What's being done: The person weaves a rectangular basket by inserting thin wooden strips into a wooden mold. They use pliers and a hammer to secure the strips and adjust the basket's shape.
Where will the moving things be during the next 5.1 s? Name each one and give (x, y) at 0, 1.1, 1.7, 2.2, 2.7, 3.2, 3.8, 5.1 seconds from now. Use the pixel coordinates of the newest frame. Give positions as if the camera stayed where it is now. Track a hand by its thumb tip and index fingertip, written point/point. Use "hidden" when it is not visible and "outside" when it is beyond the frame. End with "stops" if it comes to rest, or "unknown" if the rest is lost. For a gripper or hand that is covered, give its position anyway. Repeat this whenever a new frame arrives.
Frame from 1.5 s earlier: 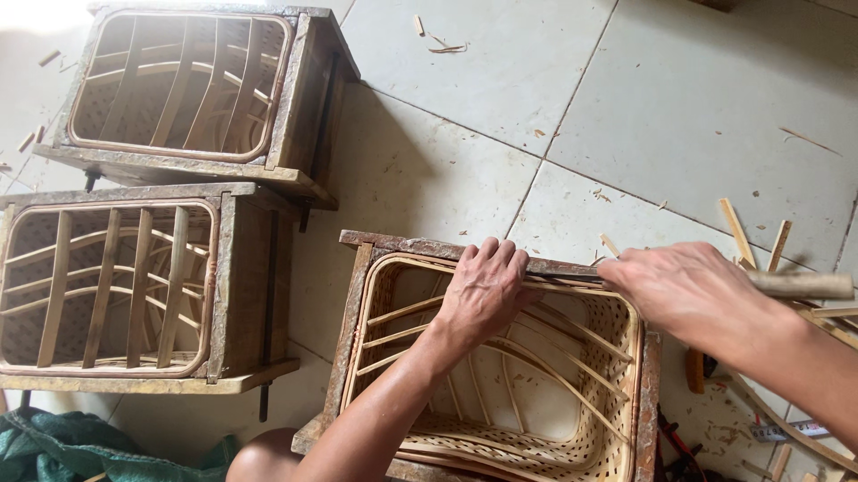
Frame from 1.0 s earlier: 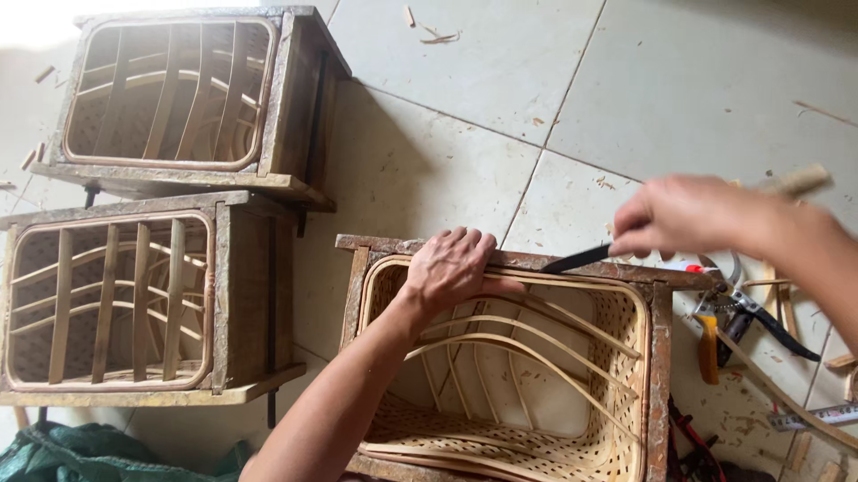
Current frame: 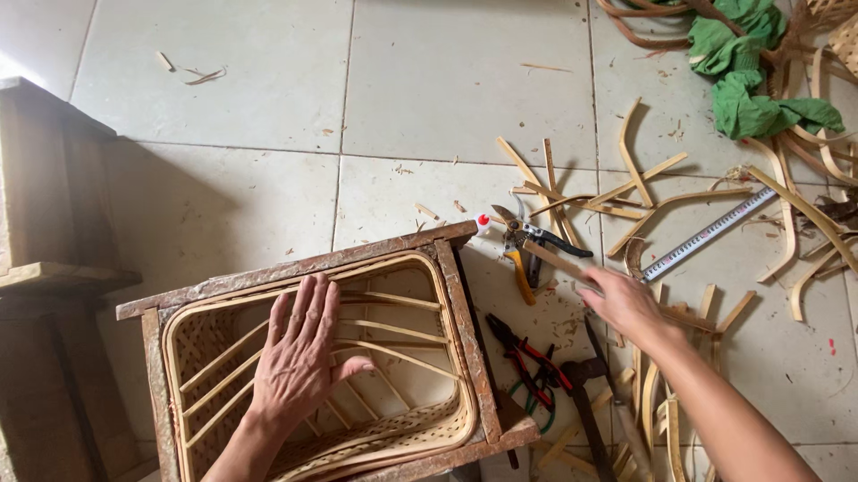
wooden mold with woven basket: (319, 372) (331, 364) (329, 363) (336, 368) (354, 351) (359, 345) (358, 357) (351, 360)
thin bamboo strip: (597, 205) (597, 205) (597, 205) (592, 207) (596, 251) (455, 315) (451, 317) (435, 327)
long brown wooden stick: (617, 292) (588, 296) (616, 304) (595, 309) stops
long angled bamboo strip: (670, 204) (654, 213) (627, 264) stops
left hand: (373, 363)/(330, 282) outside/(341, 439) outside/(345, 435) outside/(355, 436) (391, 474)/(380, 416) (410, 458)/(395, 420) (440, 461)/(437, 412) (392, 264)/(351, 234)
right hand: (581, 294)/(579, 283) (608, 248)/(599, 240) (582, 303)/(578, 282) (552, 207)/(541, 199) (589, 180)/(585, 171) (434, 252)/(435, 222) (435, 261)/(434, 234) (407, 280)/(404, 254)

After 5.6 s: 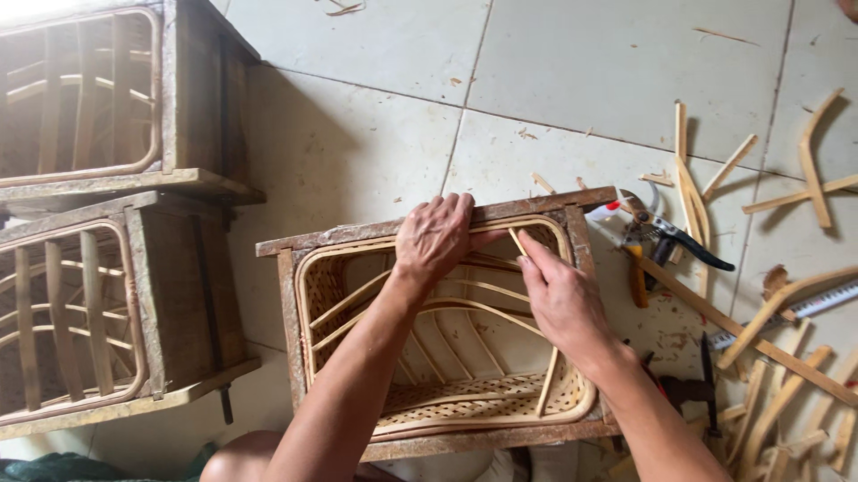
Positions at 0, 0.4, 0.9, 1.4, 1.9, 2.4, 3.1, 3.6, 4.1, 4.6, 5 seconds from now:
wooden mold with woven basket: (442, 325) (433, 330) (443, 336) (444, 326) (455, 319) (450, 323) (448, 319) (434, 323) (450, 314) stops
knife with long wooden handle: (712, 422) (712, 422) (712, 422) (712, 422) (712, 422) (712, 422) (712, 422) (712, 422) (703, 471) (631, 470) outside
thin bamboo strip: (689, 194) (686, 198) (683, 201) (535, 301) (509, 320) (508, 316) (500, 325) (506, 322) stops
left hand: (501, 233)/(459, 212) (468, 242)/(436, 213) (442, 249)/(418, 226) (469, 330)/(461, 274) (466, 451)/(463, 411) (455, 372)/(467, 336) (440, 259)/(472, 219) (462, 437)/(459, 405) (458, 420)/(451, 404) (467, 416)/(450, 415) (475, 432)/(462, 398)
right hand: (523, 262)/(522, 235) (645, 203)/(638, 201) (685, 176)/(686, 186) (526, 243)/(525, 211) (504, 271)/(510, 238) (488, 269)/(488, 237) (484, 288)/(487, 254) (725, 401)/(736, 393) (660, 461)/(665, 397) (592, 472)/(557, 419) (631, 470)/(568, 411)

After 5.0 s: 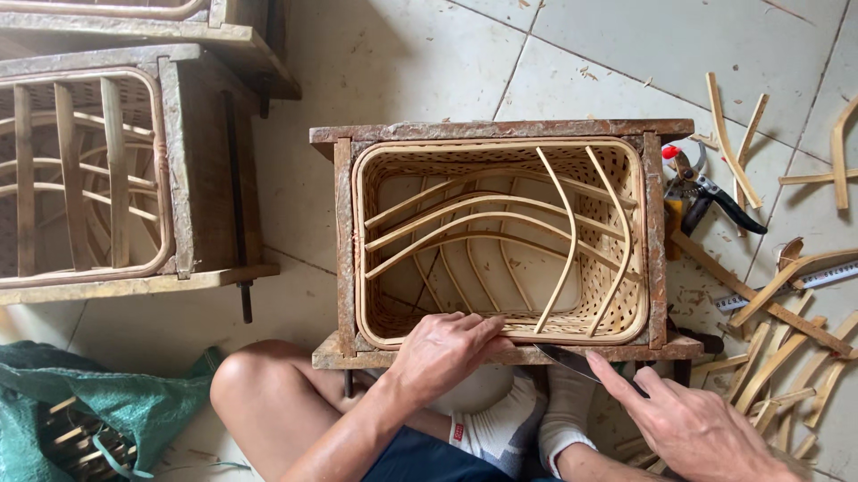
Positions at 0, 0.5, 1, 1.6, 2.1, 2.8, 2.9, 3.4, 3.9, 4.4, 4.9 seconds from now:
wooden mold with woven basket: (499, 244) (492, 245) (461, 257) (451, 268) (503, 250) (514, 252) (518, 254) (518, 251) (516, 253) (493, 265) (492, 268)
knife with long wooden handle: (664, 408) (743, 426) (813, 400) (774, 377) stops
wide curved bamboo strip: (727, 145) (727, 145) (727, 145) (766, 136) (638, 242) (558, 241) (566, 239) (542, 248) stops
bent bamboo strip: (743, 158) (743, 158) (743, 158) (743, 158) (743, 158) (743, 158) (743, 158) (743, 158) (743, 158) (743, 158) (725, 161)
left hand: (508, 356)/(494, 325) (495, 369)/(497, 316) (466, 378)/(464, 340) (422, 398)/(431, 348) (500, 389)/(498, 339) (511, 387)/(503, 344) (512, 385)/(503, 342) (479, 278)/(484, 263) (462, 185)/(491, 142) (463, 185)/(448, 131) (450, 185)/(427, 165)
right hand: (644, 407)/(591, 350) (713, 419)/(655, 340) (760, 357)/(772, 351) (766, 192)/(778, 189) (618, 195)/(614, 157) (545, 183)/(550, 150) (551, 183)/(556, 149) (514, 193)/(519, 164) (497, 196)/(496, 172) (591, 180)/(585, 180) (706, 161)/(727, 160)

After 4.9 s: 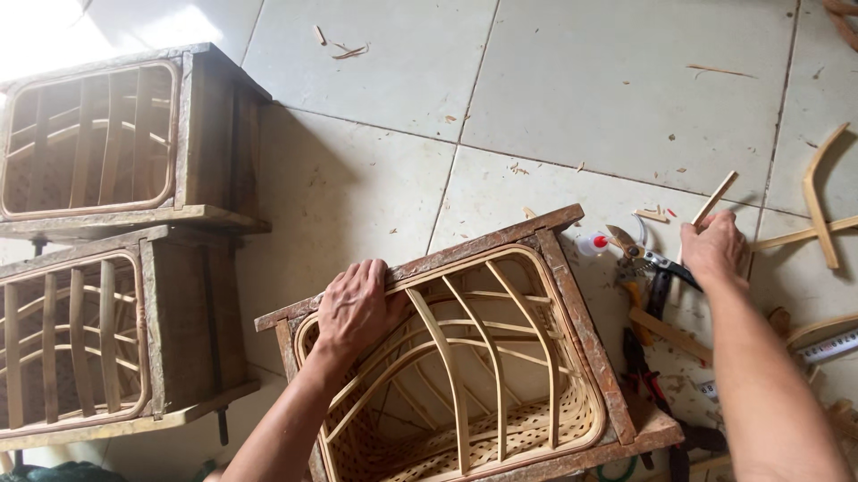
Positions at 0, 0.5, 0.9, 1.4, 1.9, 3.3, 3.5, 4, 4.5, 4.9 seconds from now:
wooden mold with woven basket: (449, 368) (455, 356) (469, 343) (471, 345) (465, 357) (437, 380) (451, 384) (456, 357) (433, 371) (452, 364)
bent bamboo strip: (700, 221) (633, 372) (435, 377) (429, 372) (426, 388) (398, 403) stops
flat bamboo strip: (804, 234) hidden hidden hidden hidden (781, 277) (729, 350) (402, 393) (394, 398) (408, 392)
left hand: (404, 289)/(380, 274) (402, 351)/(385, 298) outside/(420, 456) outside/(424, 461) (356, 319)/(372, 286) (320, 340)/(306, 306) (334, 347)/(313, 318) outside (350, 433)/(325, 409) (334, 328)/(341, 298)
right hand: (680, 222)/(704, 218) (604, 287)/(594, 287) (427, 328)/(409, 308) (417, 328)/(407, 296) (392, 334)/(387, 305) (736, 239)/(739, 239) (754, 269)/(745, 250) (363, 328)/(364, 291) (354, 351)/(346, 313) (369, 339)/(365, 306)

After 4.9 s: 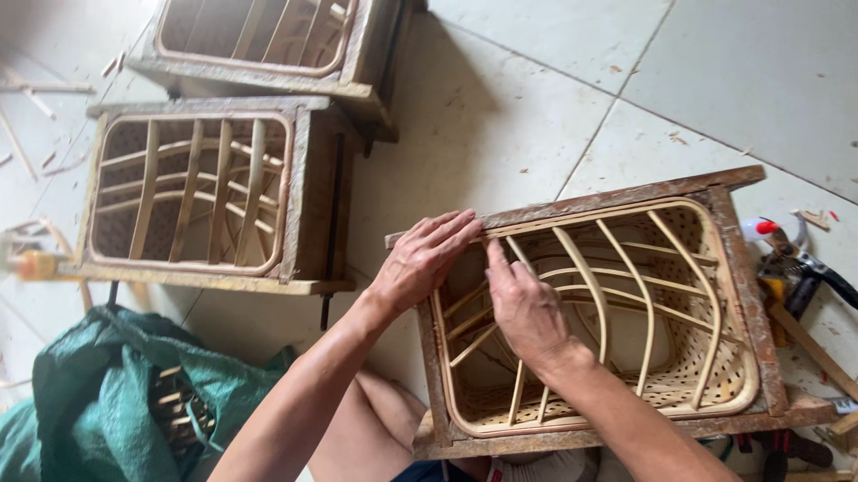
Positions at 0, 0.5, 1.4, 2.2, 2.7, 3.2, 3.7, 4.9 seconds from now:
wooden mold with woven basket: (590, 315) (587, 322) (581, 317) (572, 313) (563, 333) (573, 341) (585, 316) (586, 333)
knife with long wooden handle: outside outside outside outside outside outside hidden (670, 181)
wide curved bamboo strip: (601, 305) (601, 305) (597, 291) (571, 300) (761, 473) outside stops
bent bamboo strip: (550, 328) (550, 328) (550, 328) (539, 326) outside outside stops
flat bamboo strip: (517, 335) (516, 340) (604, 298) (572, 308) outside outside stops
left hand: (457, 252)/(478, 222) (446, 260)/(474, 230) (486, 242)/(481, 197) (466, 222)/(467, 211) (476, 260)/(488, 224) (496, 258)/(491, 235) (523, 243)/(501, 219) (525, 249)/(506, 235)
right hand: (490, 272)/(493, 239) (485, 276)/(481, 241) (580, 297)/(593, 287) (519, 266)/(518, 247) (762, 477)/(777, 441) outside unknown

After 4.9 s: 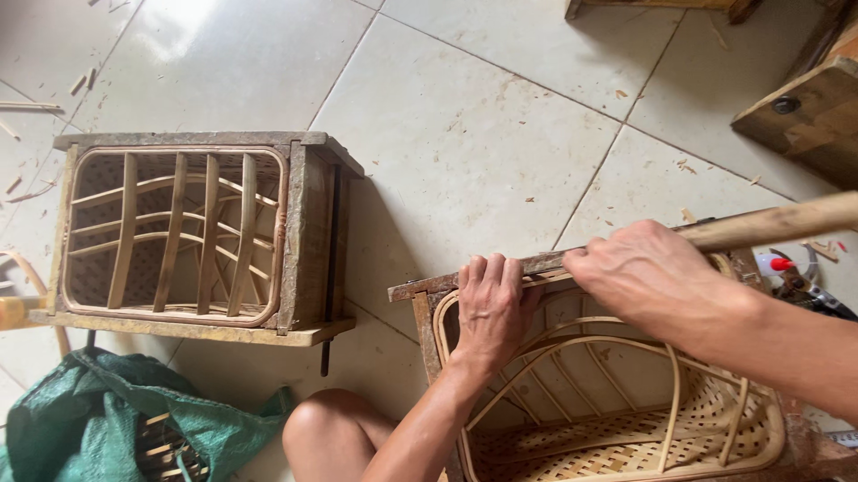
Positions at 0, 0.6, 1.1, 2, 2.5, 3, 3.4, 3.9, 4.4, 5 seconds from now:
wooden mold with woven basket: (603, 382) (605, 376) (601, 358) (582, 387) (566, 364) (586, 364) (587, 361) (592, 361) (594, 368) (594, 379)
knife with long wooden handle: (697, 238) (660, 170) (697, 194) outside outside stops
wide curved bamboo strip: outside outside outside outside outside outside (697, 402) (658, 390) (622, 377) (641, 389)
left hand: (536, 289)/(517, 276) (534, 292)/(516, 278) (484, 299)/(458, 265) (535, 394)/(526, 340) outside/(561, 455) outside/(574, 462) outside/(579, 465) outside/(579, 468) (539, 287)/(567, 253) (530, 341)/(558, 312)
right hand: (597, 268)/(597, 262) (596, 248)/(608, 247) (601, 263)/(615, 264) outside outside outside (681, 308)/(680, 270) (629, 308)/(630, 273) (575, 307)/(579, 275) outside

